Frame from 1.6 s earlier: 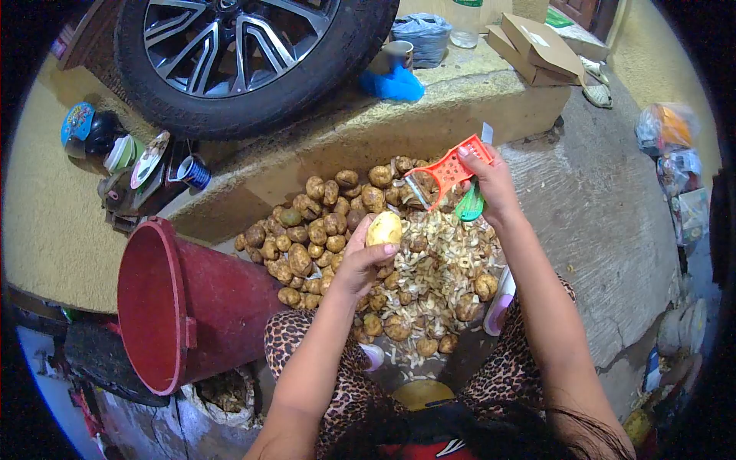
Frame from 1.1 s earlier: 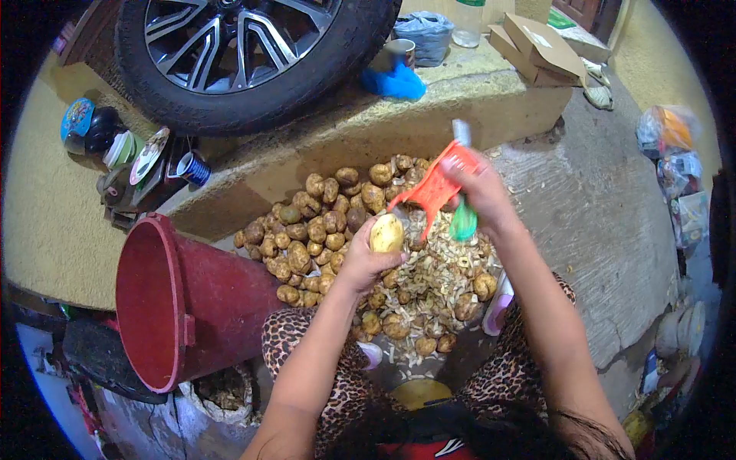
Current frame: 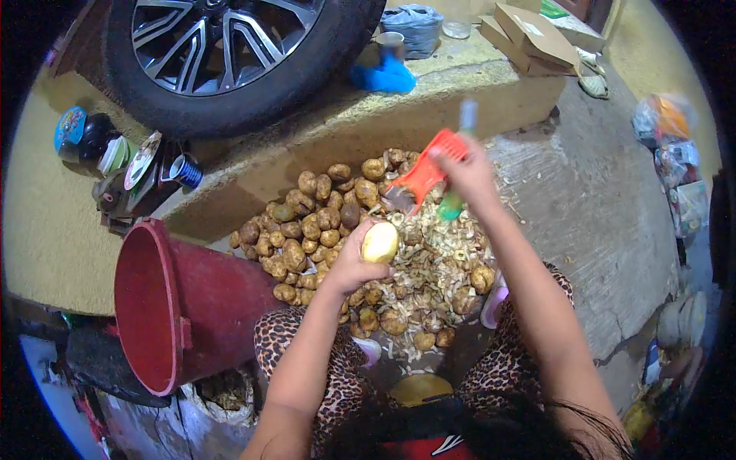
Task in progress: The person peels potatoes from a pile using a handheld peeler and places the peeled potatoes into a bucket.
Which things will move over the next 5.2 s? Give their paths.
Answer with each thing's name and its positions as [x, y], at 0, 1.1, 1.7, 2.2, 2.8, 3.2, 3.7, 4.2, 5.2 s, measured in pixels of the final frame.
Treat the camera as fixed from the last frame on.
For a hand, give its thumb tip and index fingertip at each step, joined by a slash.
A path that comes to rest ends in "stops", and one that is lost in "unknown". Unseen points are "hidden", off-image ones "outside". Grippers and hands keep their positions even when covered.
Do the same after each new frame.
small peeled potato: [379, 243] [121, 306] hidden hidden hidden hidden hidden hidden hidden
large oval potato: hidden hidden hidden hidden [366, 213] [362, 241] [359, 257] [369, 249] [378, 250]
orange plastic peeler: [427, 171] [469, 143] [464, 151] [476, 148] [466, 161] [451, 187] [452, 246] [445, 190] [421, 208]
green-handled knife: [457, 184] [490, 170] [486, 174] [497, 159] [491, 160] [478, 200] [479, 263] [471, 213] [449, 227]
left hand: [390, 271]/[386, 228] [128, 298]/[110, 293] [296, 210]/[298, 198] [372, 224]/[366, 212] [375, 229]/[365, 200] [379, 261]/[355, 223] [327, 252]/[356, 227] [384, 268]/[379, 227] [390, 275]/[385, 239]
right hand: [434, 150]/[440, 151] [482, 124]/[485, 129] [473, 130]/[478, 134] [482, 130]/[490, 133] [470, 143]/[477, 144] [455, 165]/[457, 165] [461, 221]/[461, 215] [454, 174]/[455, 169] [424, 197]/[431, 185]

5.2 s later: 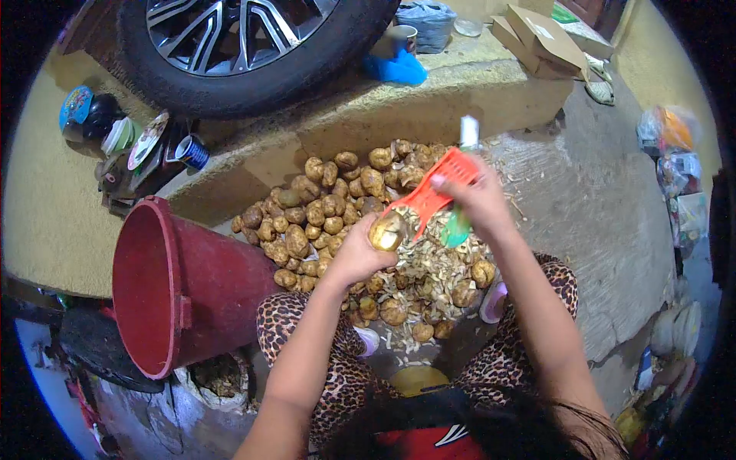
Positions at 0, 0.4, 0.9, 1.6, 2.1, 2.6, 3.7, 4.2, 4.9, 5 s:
large oval potato: [388, 232] [386, 236] [370, 228] [372, 221] [376, 225] [376, 224] [386, 244] [377, 215] [406, 241] [404, 241]
orange plastic peeler: [434, 191] [456, 164] [465, 162] [395, 270] [393, 258] [400, 263] [418, 296] [439, 238] [421, 214] [421, 213]
green-handled knife: [460, 210] [478, 188] [484, 178] [391, 239] [393, 232] [396, 230] [407, 246] [447, 209] [453, 216] [451, 215]
left hand: [398, 258]/[395, 222] [394, 262]/[394, 224] [387, 254]/[379, 218] [383, 248]/[381, 222] [391, 246]/[382, 218] [386, 245]/[384, 225] [387, 272]/[400, 230] [394, 234]/[382, 203] [422, 264]/[415, 218] [419, 266]/[414, 221]
right hand: [437, 179]/[443, 170] [457, 156]/[465, 147] [468, 150]/[477, 146] [416, 268]/[408, 263] [413, 259]/[403, 253] [410, 267]/[407, 257] [415, 295]/[423, 290] [444, 243]/[445, 233] [425, 199]/[428, 187] [422, 203]/[424, 186]

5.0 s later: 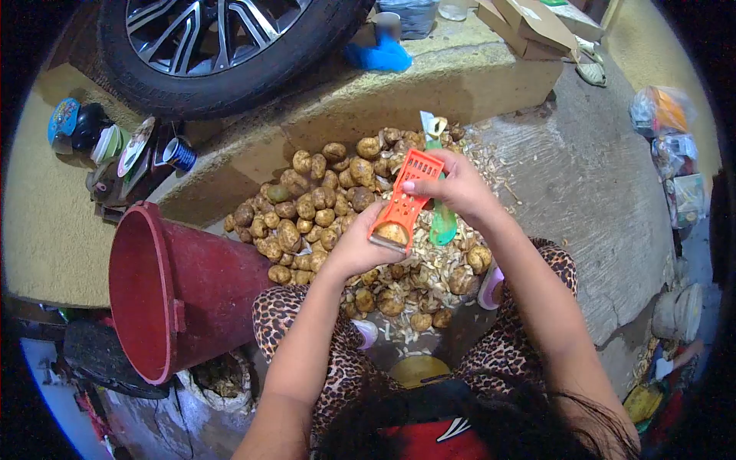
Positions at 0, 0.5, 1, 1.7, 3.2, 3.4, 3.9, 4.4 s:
large oval potato: [392, 230] [381, 227] [379, 230] [395, 240] [393, 226] [391, 231] [385, 234] [377, 228]
orange plastic peeler: [407, 200] [414, 184] [440, 149] [408, 207] [412, 196] [406, 204] [457, 145] [453, 146]
green-handled knife: [439, 200] [442, 189] [463, 168] [442, 202] [445, 196] [438, 192] [484, 166] [479, 167]
left hand: [409, 255]/[402, 209] [397, 259]/[390, 209] [395, 267]/[390, 206] [408, 272]/[407, 216] [410, 263]/[403, 199] [408, 268]/[402, 206] [396, 271]/[402, 215] [375, 264]/[386, 209]
right hand: [407, 190]/[409, 172] [417, 159]/[422, 152] [446, 132]/[448, 135] [406, 190]/[412, 180] [413, 174]/[418, 163] [405, 188]/[415, 178] [465, 127]/[470, 125] [461, 132]/[465, 127]

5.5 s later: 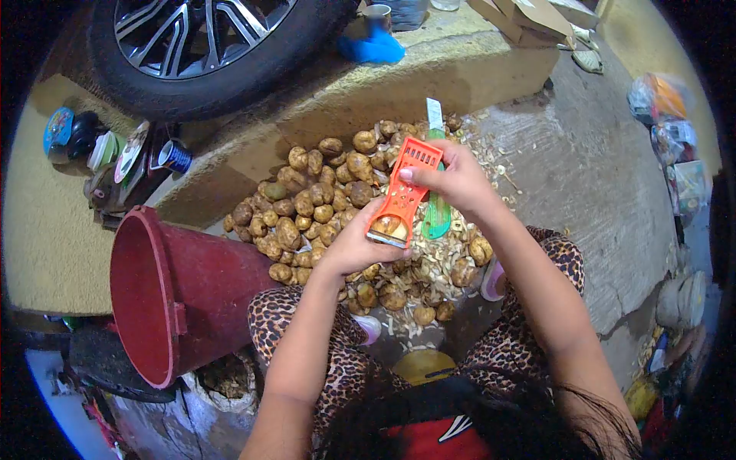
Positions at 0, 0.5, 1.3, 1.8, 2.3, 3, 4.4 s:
orange plastic peeler: [404, 192] [407, 186] [408, 186] [441, 145] [444, 142] [404, 195] [437, 151]
green-handled knife: [436, 187] [438, 197] [439, 190] [467, 164] [468, 160] [434, 189] [464, 166]
left hand: [409, 256]/[401, 201] [390, 258]/[387, 199] [402, 251]/[398, 195] [402, 250]/[397, 200] [397, 250]/[387, 199] [405, 252]/[396, 199] [400, 258]/[393, 204]
right hand: [405, 175]/[408, 166] [418, 156]/[421, 155] [411, 160]/[413, 156] [442, 127]/[447, 128] [451, 125]/[451, 124] [401, 180]/[409, 168] [441, 133]/[445, 131]

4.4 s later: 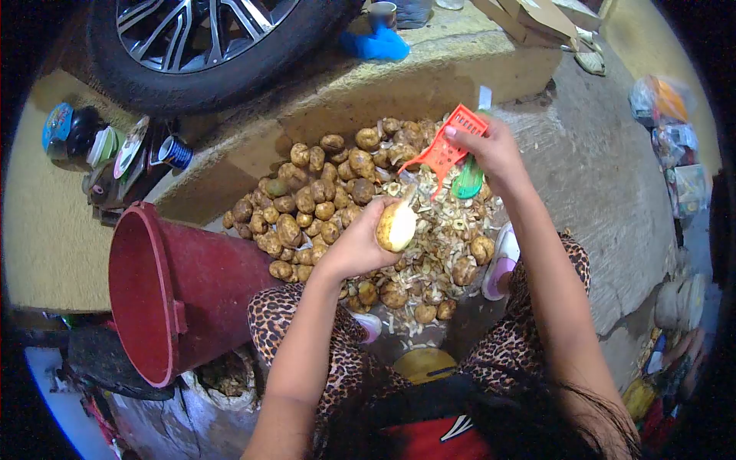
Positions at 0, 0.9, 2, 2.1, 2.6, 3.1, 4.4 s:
orange plastic peeler: [444, 148] [414, 194] [428, 178] [417, 189] [436, 170] [414, 191] [439, 158]
green-handled knife: [471, 164] [447, 188] [457, 181] [448, 184] [464, 180] [446, 182] [468, 173]
left hand: [405, 256]/[399, 201] [410, 258]/[406, 196] [411, 250]/[402, 192] [409, 249]/[401, 193] [409, 247]/[400, 192] [415, 249]/[404, 193] [416, 243]/[405, 189]
right hand: [449, 131]/[452, 129] [417, 170]/[423, 160] [430, 154]/[431, 152] [417, 168]/[422, 164] [438, 151]/[442, 147] [412, 175]/[420, 165] [444, 138]/[446, 137]

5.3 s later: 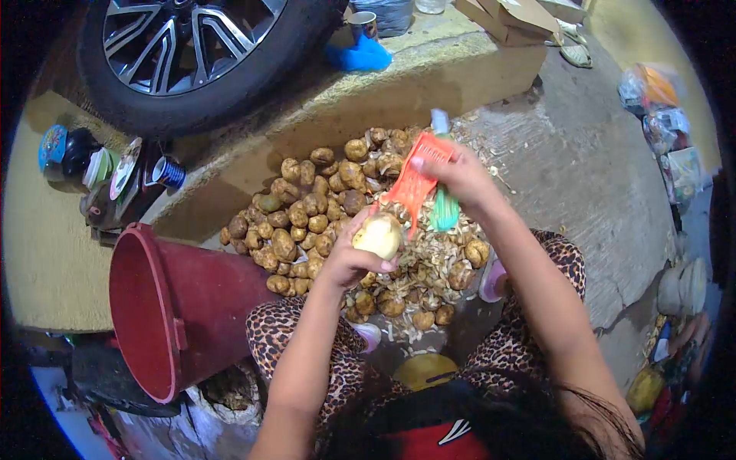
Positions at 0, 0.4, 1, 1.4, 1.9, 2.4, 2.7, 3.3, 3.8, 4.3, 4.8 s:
large oval potato: [377, 237] [379, 247] [377, 244] [370, 240] [367, 220] [368, 218] [365, 210] [367, 215] [389, 231] [381, 225] [385, 234]
orange plastic peeler: [415, 182] [411, 179] [415, 179] [424, 158] [442, 151] [420, 173] [423, 172] [420, 172] [404, 190] [413, 176] [412, 177]
green-handled knife: [444, 193] [446, 191] [446, 193] [456, 168] [471, 167] [449, 188] [454, 183] [450, 186] [433, 188] stops
left hand: [387, 267]/[386, 217] [380, 284]/[393, 236] [384, 276]/[385, 234] [366, 275]/[389, 225] [361, 234]/[373, 207] [355, 207]/[364, 197] [346, 203]/[367, 194] [380, 227]/[382, 207] [408, 253]/[403, 224] [393, 255]/[393, 221] [398, 255]/[391, 217]
right hand: [414, 161]/[416, 155] [422, 152]/[424, 149] [418, 158]/[421, 156] [428, 137]/[432, 136] [447, 133]/[455, 138] [423, 153]/[428, 154] [429, 153]/[435, 153] [424, 150]/[426, 151] [406, 170]/[405, 161] [422, 144]/[418, 145] [421, 153]/[421, 154]

